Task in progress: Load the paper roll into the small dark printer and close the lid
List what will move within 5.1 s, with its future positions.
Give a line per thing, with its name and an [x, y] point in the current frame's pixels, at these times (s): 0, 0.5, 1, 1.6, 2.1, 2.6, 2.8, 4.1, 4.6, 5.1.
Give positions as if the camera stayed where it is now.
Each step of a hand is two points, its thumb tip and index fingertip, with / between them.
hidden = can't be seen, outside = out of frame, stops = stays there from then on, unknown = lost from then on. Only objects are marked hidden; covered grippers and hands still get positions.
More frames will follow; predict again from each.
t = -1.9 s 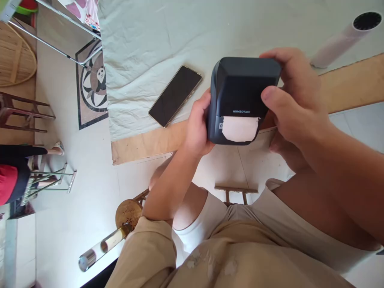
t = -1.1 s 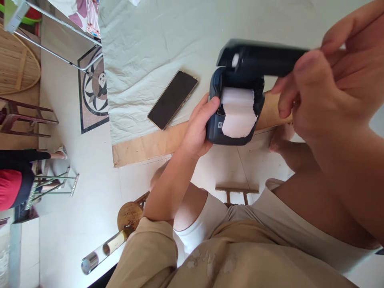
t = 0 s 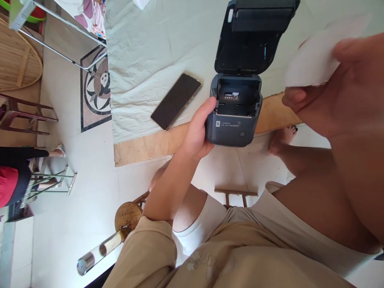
small dark printer: [236, 100] [235, 99] [234, 98] [235, 97] [236, 106] [233, 94] [237, 95] [236, 110] [237, 109] [239, 107]
white paper roll with narrow core: [321, 54] [279, 75] [282, 71] stops
white paper roll with wide black core: [335, 48] [335, 48] [335, 48] [357, 38] [248, 91] [232, 110] [235, 111] [233, 135] [234, 133] [238, 132]
left hand: [207, 94]/[229, 102] [203, 94]/[227, 97] [205, 95]/[227, 101] [207, 94]/[228, 102] [216, 99]/[227, 99] [226, 104]/[223, 95] [231, 111]/[222, 95] [230, 109]/[230, 102] [231, 102]/[230, 99] [233, 101]/[233, 103]
right hand: [298, 60]/[306, 56] [265, 92]/[276, 68] [317, 62]/[348, 11] [351, 34]/[346, 15] [252, 102]/[251, 99] [234, 128]/[237, 130] [265, 104]/[255, 95] unknown

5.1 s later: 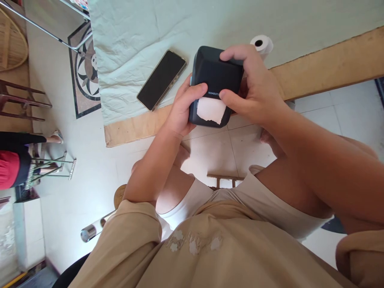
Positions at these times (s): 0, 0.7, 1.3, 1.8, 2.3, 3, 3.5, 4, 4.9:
small dark printer: [215, 86] [210, 88] [206, 83] [206, 86] [212, 80] [212, 83] [211, 81] [213, 79] [207, 79]
white paper roll with narrow core: [260, 46] [260, 46] [260, 46] [260, 46] [260, 46] [260, 46] [260, 46] [260, 46] [254, 50]
white paper roll with wide black core: [211, 110] [205, 115] [201, 108] [197, 109] [208, 81] [219, 93] [271, 56] [332, 13] hidden
left hand: [207, 79]/[209, 81] [203, 83]/[205, 78] [181, 73]/[199, 77] [184, 76]/[198, 80] [191, 73]/[205, 85] [199, 80]/[212, 80] [185, 75]/[204, 85] [183, 74]/[205, 83] [181, 75]/[202, 82]
right hand: [218, 93]/[216, 60] [217, 99]/[213, 65] [212, 96]/[205, 62] [207, 105]/[203, 57] [240, 39]/[235, 41] [219, 98]/[217, 84] unknown

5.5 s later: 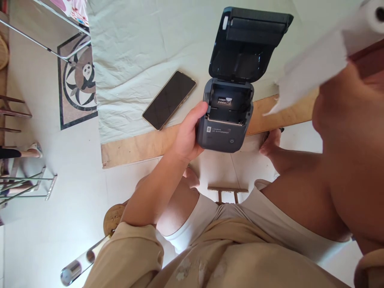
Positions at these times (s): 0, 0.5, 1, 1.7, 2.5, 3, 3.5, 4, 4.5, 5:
small dark printer: [228, 102] [228, 103] [230, 103] [230, 109] [230, 102] [235, 103] [233, 111] [232, 114] [230, 111] [232, 110]
white paper roll with narrow core: [273, 85] [277, 94] [279, 97] [248, 94] [230, 116] [233, 118] [229, 133] [227, 140] [228, 134] [228, 128]
left hand: [202, 97]/[222, 106] [202, 96]/[226, 107] [198, 97]/[222, 106] [213, 101]/[222, 103] [226, 115]/[222, 108] [230, 122]/[221, 95] [232, 126]/[218, 94] [228, 108]/[226, 104] [204, 92]/[224, 103] [206, 96]/[223, 105]

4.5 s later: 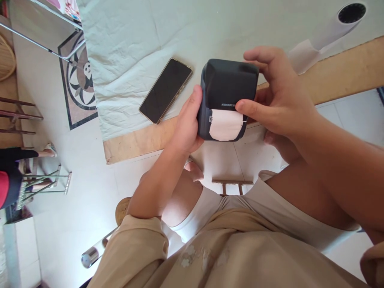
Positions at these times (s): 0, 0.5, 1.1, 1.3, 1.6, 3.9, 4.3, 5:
small dark printer: [227, 98] [229, 97] [237, 92] [234, 85] [227, 91] [229, 93] [225, 99] [228, 92]
white paper roll with narrow core: [226, 124] [226, 117] [236, 108] [240, 104] [326, 35] [264, 76] stops
white paper roll with wide black core: [340, 25] [340, 25] [340, 25] [340, 25] hidden outside [240, 79] [229, 108]
left hand: [197, 78]/[221, 89] [200, 83]/[220, 92] [223, 98]/[230, 84] [220, 97]/[226, 84] [206, 88]/[216, 87] [211, 88]/[217, 85] [213, 90]/[217, 85] [223, 115]/[216, 90]
right hand: [231, 108]/[237, 62] [244, 99]/[259, 59] [240, 110]/[242, 101] [247, 112]/[250, 84] [296, 47]/[302, 42] [282, 66]/outside [248, 87]/[240, 83] unknown

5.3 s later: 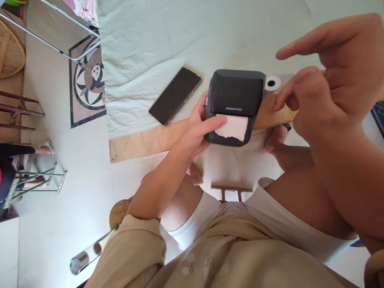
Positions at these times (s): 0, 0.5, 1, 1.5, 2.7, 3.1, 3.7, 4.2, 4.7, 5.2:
small dark printer: [234, 106] [232, 110] [245, 106] [243, 110] [248, 112] [248, 110] [246, 108] [243, 107] stops
white paper roll with wide black core: [232, 126] [226, 140] [242, 141] [244, 143] [245, 137] [246, 138] [242, 140] [241, 134] [240, 145] [243, 148]
left hand: [226, 112]/[221, 97] [225, 112]/[225, 99] [239, 119]/[230, 96] [240, 125]/[231, 103] [234, 122]/[237, 105] [232, 128]/[241, 117] [243, 118]/[235, 102] [235, 115]/[233, 103] [229, 126]/[218, 102] [232, 129]/[225, 103]
right hand: [307, 67]/[285, 45] [243, 125]/[245, 89] [240, 125]/[241, 94] [239, 126]/[245, 94] [247, 130]/[249, 90] [248, 130]/[248, 88] [244, 123]/[248, 92] [244, 120]/[244, 83] [249, 130]/[243, 84] [246, 138]/[246, 84]

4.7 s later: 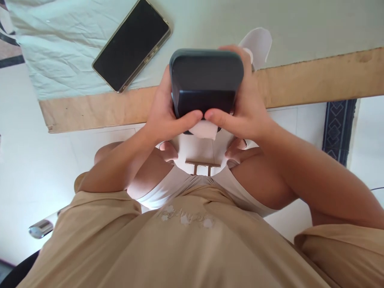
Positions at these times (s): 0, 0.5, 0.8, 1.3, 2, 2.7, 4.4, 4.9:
small dark printer: [205, 86] [207, 87] [209, 92] [180, 65] [192, 76] [191, 69] [182, 63] [174, 62]
white paper roll with narrow core: [252, 51] [252, 51] [252, 51] [252, 51] [252, 51] [252, 51] [252, 51] [243, 53]
white paper roll with wide black core: [204, 130] [206, 134] [206, 134] [187, 117] [195, 111] [196, 93] [273, 29] hidden
left hand: [193, 107]/[181, 74] [195, 111]/[189, 77] [194, 104]/[197, 71] [133, 45]/[168, 53] [168, 67]/[168, 79] [165, 68]/[180, 65] [156, 62]/[175, 65] [151, 56]/[176, 59]
right hand: [205, 117]/[213, 54] [203, 126]/[215, 56] [204, 129]/[216, 58] [165, 84]/[193, 41] [196, 92]/[187, 40] unknown

